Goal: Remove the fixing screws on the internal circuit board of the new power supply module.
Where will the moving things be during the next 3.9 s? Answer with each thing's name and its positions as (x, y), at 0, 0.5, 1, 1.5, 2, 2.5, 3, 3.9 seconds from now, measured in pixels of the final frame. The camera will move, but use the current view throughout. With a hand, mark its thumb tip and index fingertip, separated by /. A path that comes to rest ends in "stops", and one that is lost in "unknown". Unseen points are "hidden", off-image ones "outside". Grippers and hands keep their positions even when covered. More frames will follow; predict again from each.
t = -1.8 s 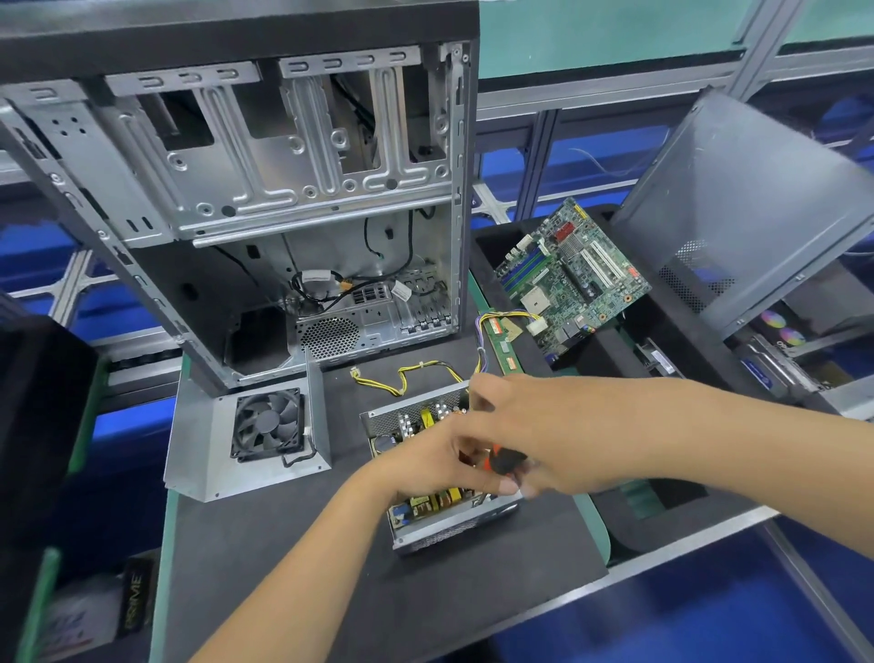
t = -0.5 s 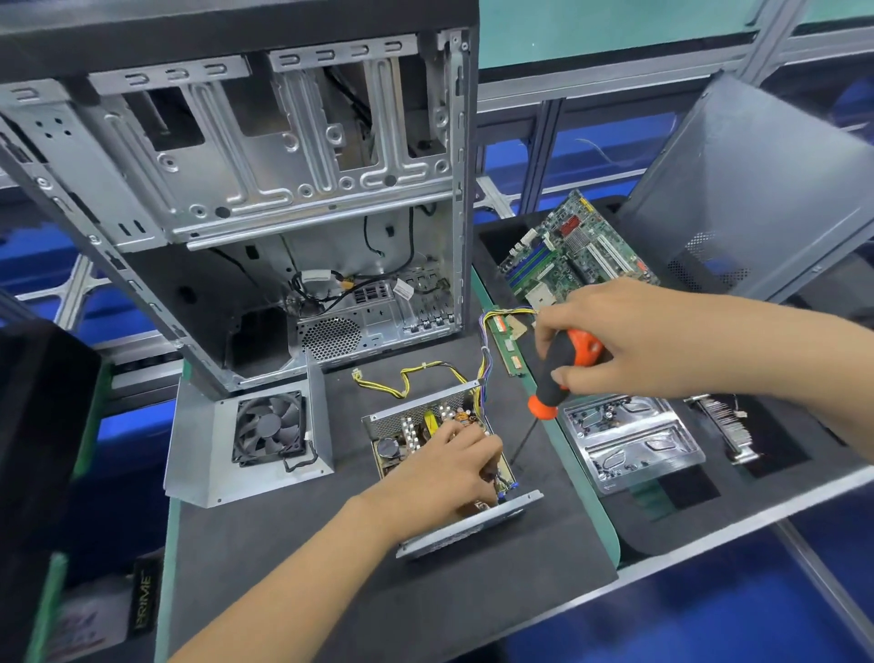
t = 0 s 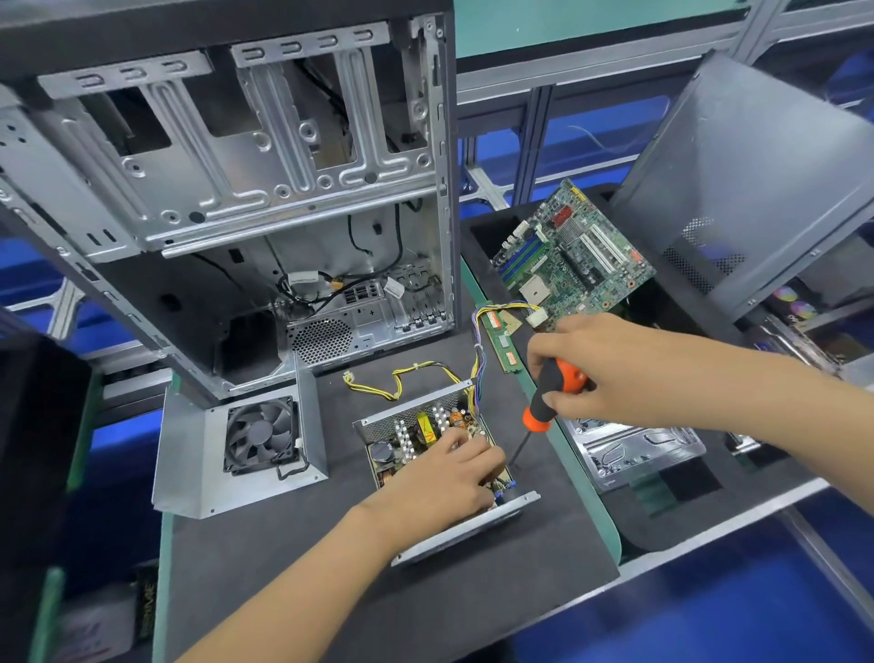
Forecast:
orange and black screwdriver: (544, 405) (540, 419) (541, 427) (534, 424) (526, 422) (522, 412) (544, 348) (521, 435)
left hand: (462, 487)/(466, 502) (474, 495)/(479, 493) (470, 487)/(474, 486) (467, 481)/(480, 489) (457, 503)/(473, 501) (481, 476)/(490, 465) (498, 503)/(515, 477) (497, 486)/(495, 484)
right hand: (532, 402)/(537, 382) (529, 416)/(533, 396) (516, 410)/(550, 388) (513, 411)/(548, 385) (505, 422)/(522, 393) (502, 404)/(527, 381) (526, 375)/(548, 357) (512, 499)/(502, 506)

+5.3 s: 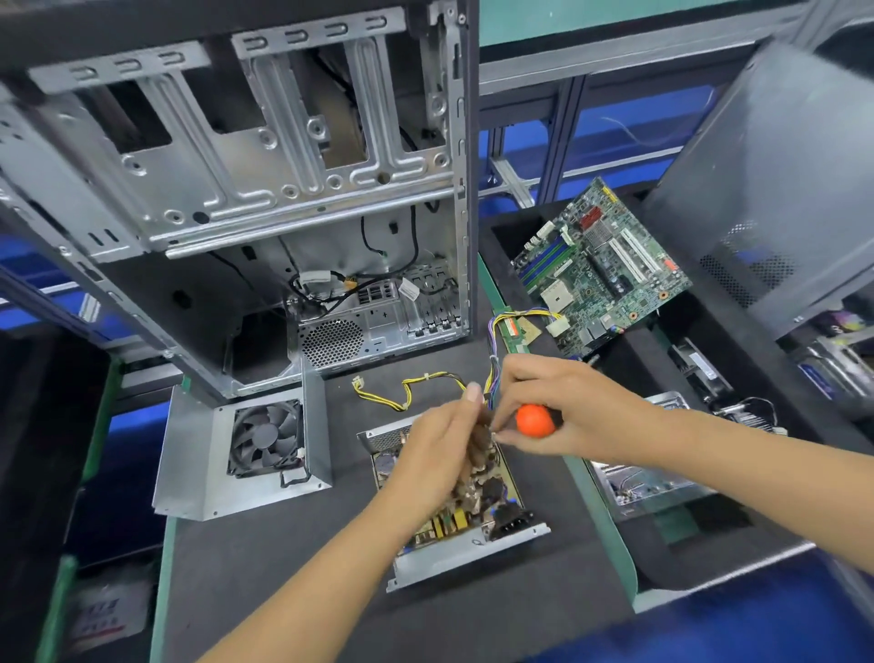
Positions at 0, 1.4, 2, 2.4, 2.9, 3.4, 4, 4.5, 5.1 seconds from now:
orange and black screwdriver: (533, 420) (550, 445) (545, 450) (527, 453) (561, 476) (559, 469) (542, 467) (542, 467) (551, 461)
left hand: (485, 388)/(487, 446) (493, 506)/(504, 497) (495, 506)/(505, 499) (519, 492)/(512, 491) (552, 492)/(548, 504) (542, 477)/(562, 474) (540, 473)/(551, 470) (548, 482)/(534, 493) (546, 477)/(525, 498)
right hand: (494, 438)/(496, 429) (511, 408)/(526, 425) (504, 416)/(520, 430) (483, 457)/(520, 449) (571, 495)/(539, 485) (516, 427)/(565, 414) (523, 444)/(534, 411) (535, 449)/(532, 427) (537, 504)/(518, 430)

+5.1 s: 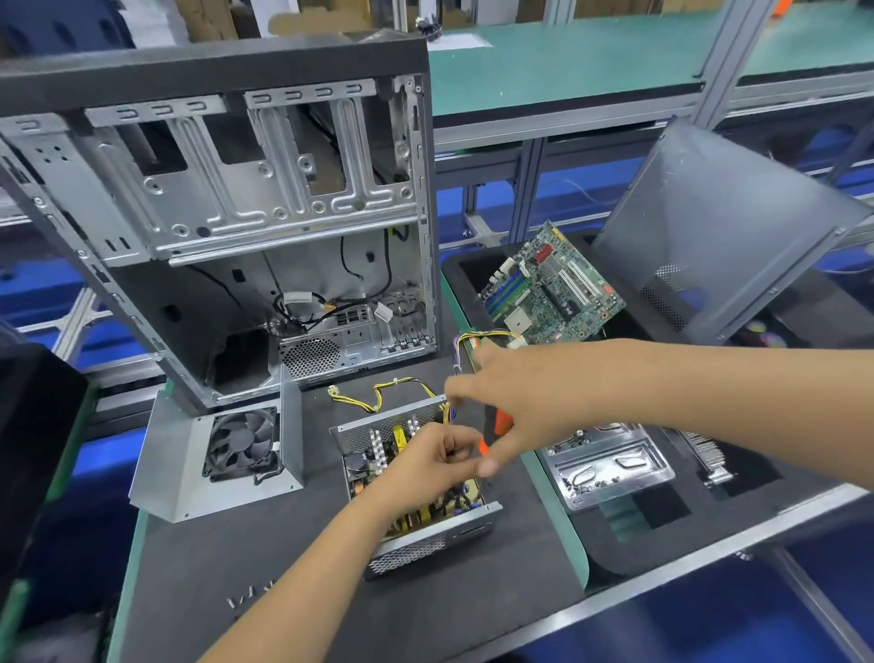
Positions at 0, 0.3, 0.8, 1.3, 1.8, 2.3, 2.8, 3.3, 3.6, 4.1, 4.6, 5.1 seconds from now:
orange and black screwdriver: (494, 429) (493, 434) (517, 403) (449, 349) (343, 463) (319, 497) (310, 511) (316, 519) (330, 522) (323, 507) (321, 500) (326, 508)
left hand: (498, 459)/(479, 476) (488, 470)/(494, 464) (495, 480)/(486, 456) (395, 429)/(397, 456) (322, 509)/(347, 518) (345, 537)/(347, 532) (350, 531)/(352, 533) (358, 532)/(357, 528) (358, 531)/(355, 529) (359, 517)/(360, 507) (356, 516)/(350, 524) (360, 519)/(333, 537)
right hand: (482, 464)/(468, 408) (502, 414)/(477, 407) (531, 388)/(498, 387) (445, 345)/(437, 328) (330, 465)/(326, 445) (308, 501)/(306, 478) (290, 511)/(287, 484) (310, 515)/(288, 488) (317, 502)/(308, 479) (272, 515)/(333, 450) (295, 525)/(321, 439) (284, 522)/(327, 447)

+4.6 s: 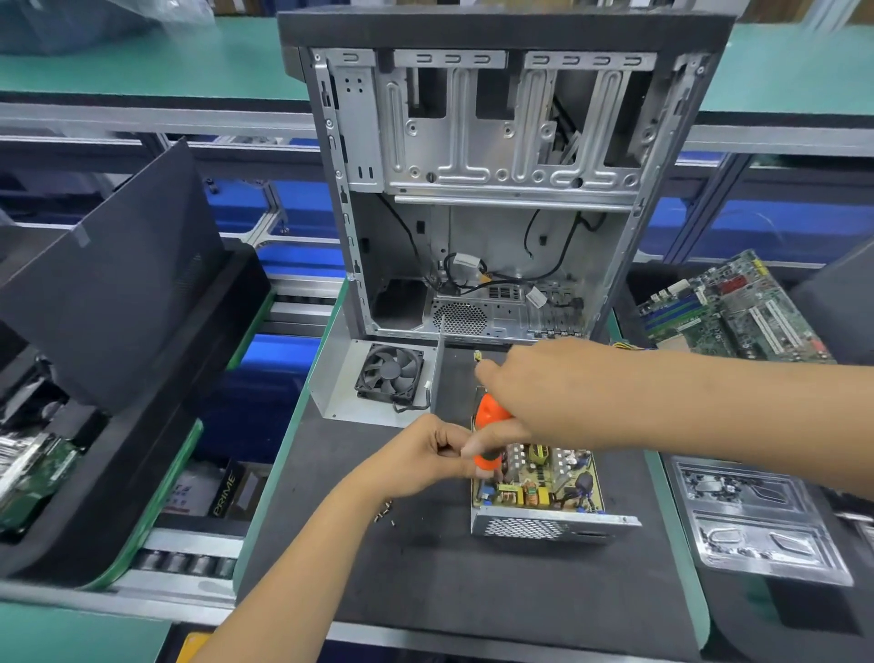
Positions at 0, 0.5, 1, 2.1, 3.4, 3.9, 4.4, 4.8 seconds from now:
orange and black screwdriver: (489, 442) (492, 451) (493, 454) (488, 452) (496, 454) (494, 444) (490, 422) (517, 389)
left hand: (491, 472)/(494, 476) (495, 477)/(474, 481) (495, 473)/(505, 467) (492, 481)/(502, 467) (501, 477)/(513, 464) (495, 472)/(480, 475) (463, 476)/(470, 455) (478, 504)/(468, 496)
right hand: (467, 453)/(497, 388) (458, 447)/(501, 397) (465, 422)/(491, 402) (513, 446)/(464, 430) (499, 428)/(473, 409) (494, 459)/(455, 420) (486, 400)/(480, 377) (505, 372)/(512, 352)

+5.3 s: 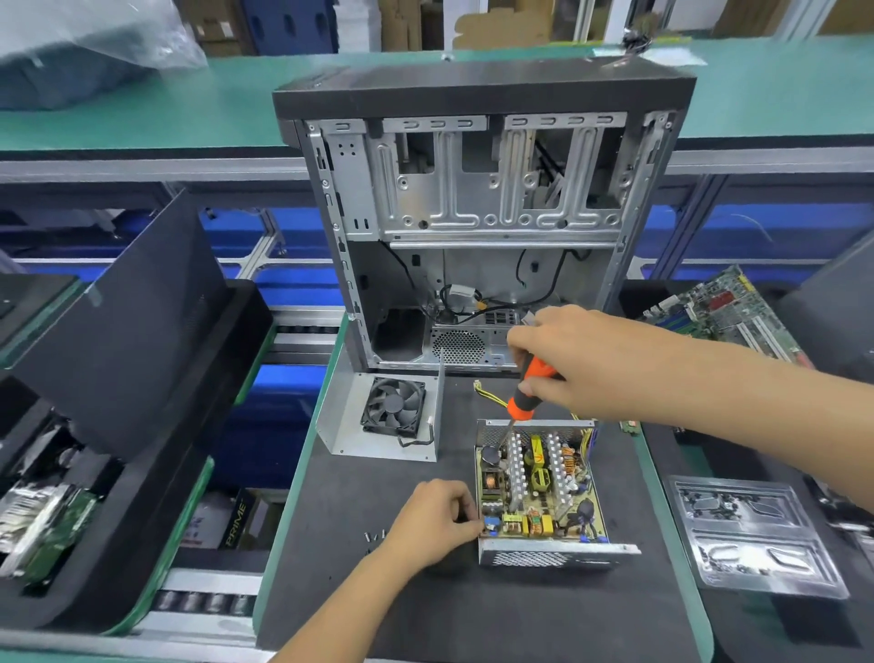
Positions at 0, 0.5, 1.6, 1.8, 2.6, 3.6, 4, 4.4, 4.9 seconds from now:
orange and black screwdriver: (526, 396) (493, 398) (485, 405) (486, 405) (485, 405) (474, 413) (491, 406) (481, 402) (478, 397)
left hand: (479, 524)/(470, 524) (443, 469)/(449, 469) (480, 454)/(478, 447) (480, 455)/(479, 446) (478, 456)/(479, 446) (476, 450)/(482, 444) (479, 445)/(479, 447) (487, 432)/(479, 437) (482, 413)/(484, 426)
right hand: (512, 384)/(526, 365) (483, 389)/(490, 367) (475, 396)/(483, 375) (476, 395)/(484, 375) (477, 394)/(485, 375) (440, 382)/(475, 378) (509, 392)/(474, 395) (449, 398)/(493, 360) (469, 416)/(462, 384)

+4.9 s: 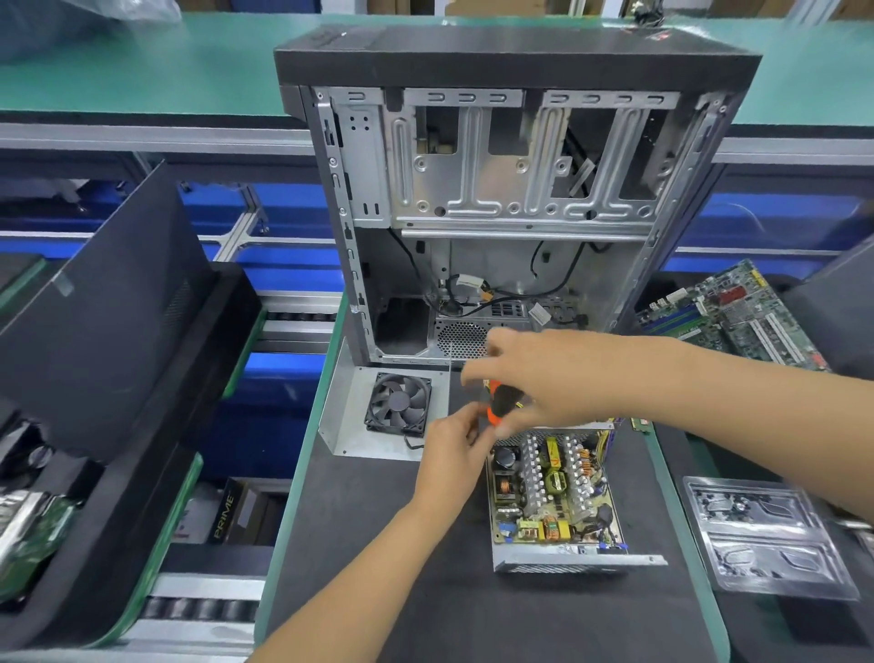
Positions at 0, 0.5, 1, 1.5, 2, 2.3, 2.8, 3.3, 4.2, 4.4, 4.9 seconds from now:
orange and black screwdriver: (501, 403) (504, 404) (493, 400) (488, 402) (491, 418) (499, 419) (562, 390) (594, 403) (640, 442) (631, 434) (674, 473)
yellow and black cable bundle: (606, 437) (606, 437) (606, 437) (606, 437) (606, 437) (606, 437) (606, 437) (606, 437) (602, 398) (583, 388) (637, 408)
left hand: (498, 416)/(503, 432) (508, 420)/(503, 445) (507, 422)/(504, 438) (502, 429)/(477, 441) (504, 431)/(491, 449) (483, 437)/(494, 446) (440, 439)/(464, 458) (462, 428)/(484, 432) (592, 383)/(567, 419) (578, 392)/(571, 392) (558, 355)/(574, 406)
right hand: (493, 424)/(483, 388) (492, 425)/(485, 387) (471, 419)/(477, 374) (455, 429)/(474, 392) (472, 403)/(492, 382) (517, 408)/(489, 413) (575, 390)/(563, 371) (628, 399)/(612, 384) (593, 403)/(610, 411) (589, 408)/(591, 397) (627, 433)/(632, 425)

